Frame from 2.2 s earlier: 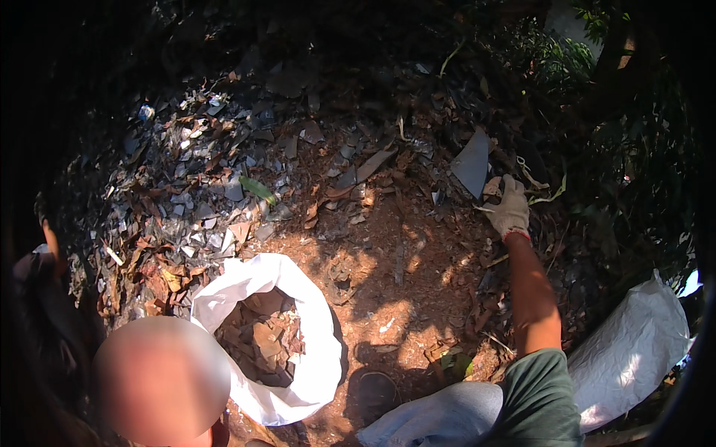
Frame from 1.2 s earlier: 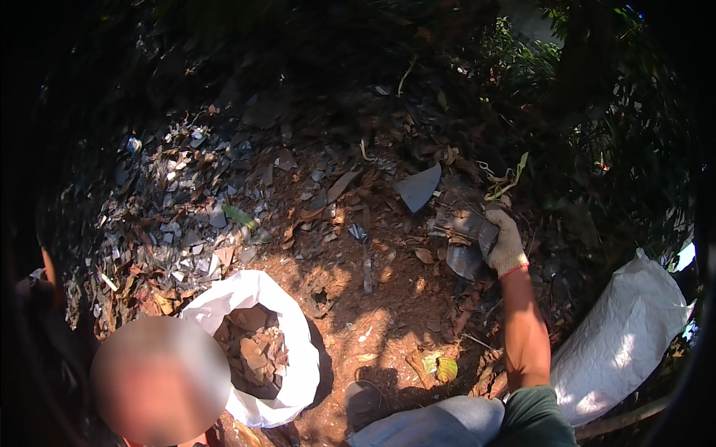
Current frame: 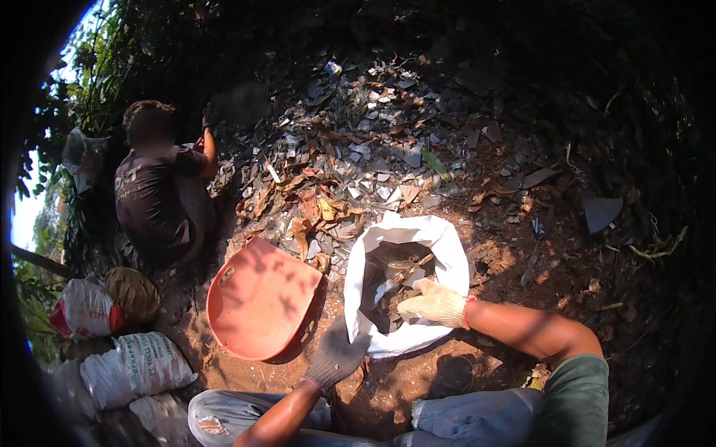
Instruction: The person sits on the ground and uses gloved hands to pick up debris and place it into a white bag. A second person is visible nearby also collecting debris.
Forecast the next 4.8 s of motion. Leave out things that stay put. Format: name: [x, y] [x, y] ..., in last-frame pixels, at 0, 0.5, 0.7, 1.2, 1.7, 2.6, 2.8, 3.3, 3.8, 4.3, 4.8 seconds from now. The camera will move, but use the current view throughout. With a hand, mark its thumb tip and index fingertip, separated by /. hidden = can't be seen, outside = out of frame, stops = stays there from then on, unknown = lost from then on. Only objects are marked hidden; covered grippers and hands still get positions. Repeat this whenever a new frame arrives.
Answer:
open white woven sack: [405, 284] [406, 284] [377, 271] [403, 284] [396, 277] [397, 281] [394, 281] [396, 283] stops
grey triangular glass shard: [601, 212] [601, 212] [601, 212] [601, 212] [601, 212] [601, 212] [601, 212] [601, 212] [600, 212] [561, 204] hidden
left hand: [363, 335]/[355, 327] [373, 332]/[364, 350] [330, 298]/[336, 322] [367, 336]/[355, 358] [363, 335]/[352, 351] [334, 327]/[318, 345] [332, 332]/[313, 348] [316, 345]/[300, 358] [325, 353]/[310, 370] [324, 348]/[319, 352] [350, 347]/[347, 359]
right hand: [402, 300]/[408, 294] [443, 270]/[448, 281] [432, 250]/[439, 266] [465, 270]/[479, 279] [424, 209]/[426, 201] [622, 251]/[623, 245] [624, 262]/[626, 259] [625, 216]/[629, 214] [593, 236]/[594, 209] [547, 213]/[545, 201] [574, 215]/[581, 202]

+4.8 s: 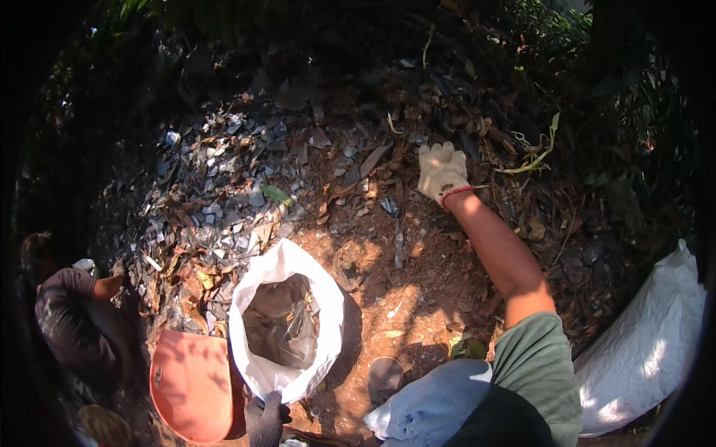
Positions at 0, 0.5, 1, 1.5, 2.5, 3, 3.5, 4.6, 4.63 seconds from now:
open white woven sack: [286, 321] [288, 319] [288, 318] [295, 318] [285, 328] [294, 325] [305, 319] [292, 320] [292, 320]
large mud-covered flat shard: hidden hidden [410, 206] [442, 172] [283, 332] [290, 327] [301, 324] stops
left hand: [273, 392]/[280, 403] [275, 392]/[281, 404] [277, 391]/[283, 405] [279, 391]/[285, 403] [280, 382]/[286, 400] [262, 360]/[258, 368] [260, 308]/[265, 310] [286, 310]/[277, 317] [283, 309]/[274, 316]
right hand: [430, 175]/[432, 159] [450, 174]/[449, 167] [435, 220]/[435, 212] [463, 176]/[481, 169] [315, 366]/[313, 339] [323, 321]/[344, 331] [362, 323]/[370, 319] [351, 333]/[363, 324] [352, 334]/[364, 325]

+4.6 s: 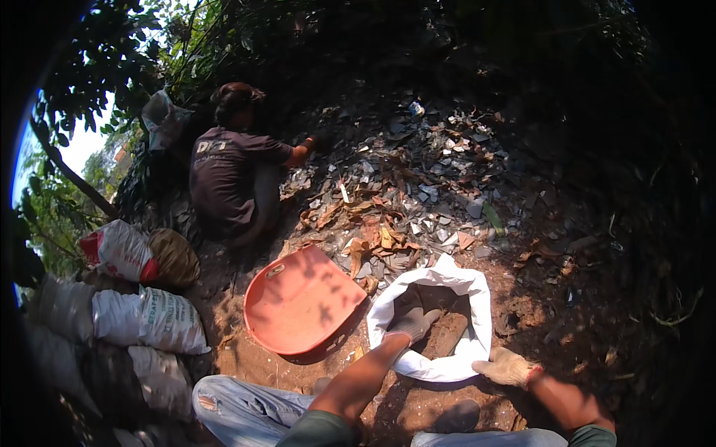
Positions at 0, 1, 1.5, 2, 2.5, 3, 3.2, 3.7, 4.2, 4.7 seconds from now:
open white woven sack: [431, 321] [425, 324] [441, 319] [441, 319] [441, 319] [441, 319] [441, 319] [409, 318] [432, 311] [445, 316]
large mud-covered flat shard: [441, 327] [423, 321] stops
metal hammer: hidden hidden hidden [341, 147] [350, 157] [475, 224] [517, 267] [526, 306] [424, 316] [462, 310]
wire hand rake: hidden hidden hidden hidden [331, 161] [449, 226] [431, 221] hidden hidden hidden
left hand: [437, 308]/[422, 308] [414, 253]/[410, 240] [349, 182]/[345, 180] [351, 161]/[346, 165] [341, 167]/[339, 175] [438, 258]/[434, 248] [433, 260]/[417, 241] [386, 303]/[363, 280] [386, 311]/[378, 304] [395, 306]/[389, 307]
right hand: [475, 366]/[483, 366] [466, 276]/[474, 272] [446, 249]/[455, 253] [444, 263]/[442, 266] [477, 245]/[479, 251] [469, 222]/[459, 222] [512, 246]/[507, 253] [521, 313]/[513, 316] [440, 336]/[448, 333] [478, 326]/[481, 320]

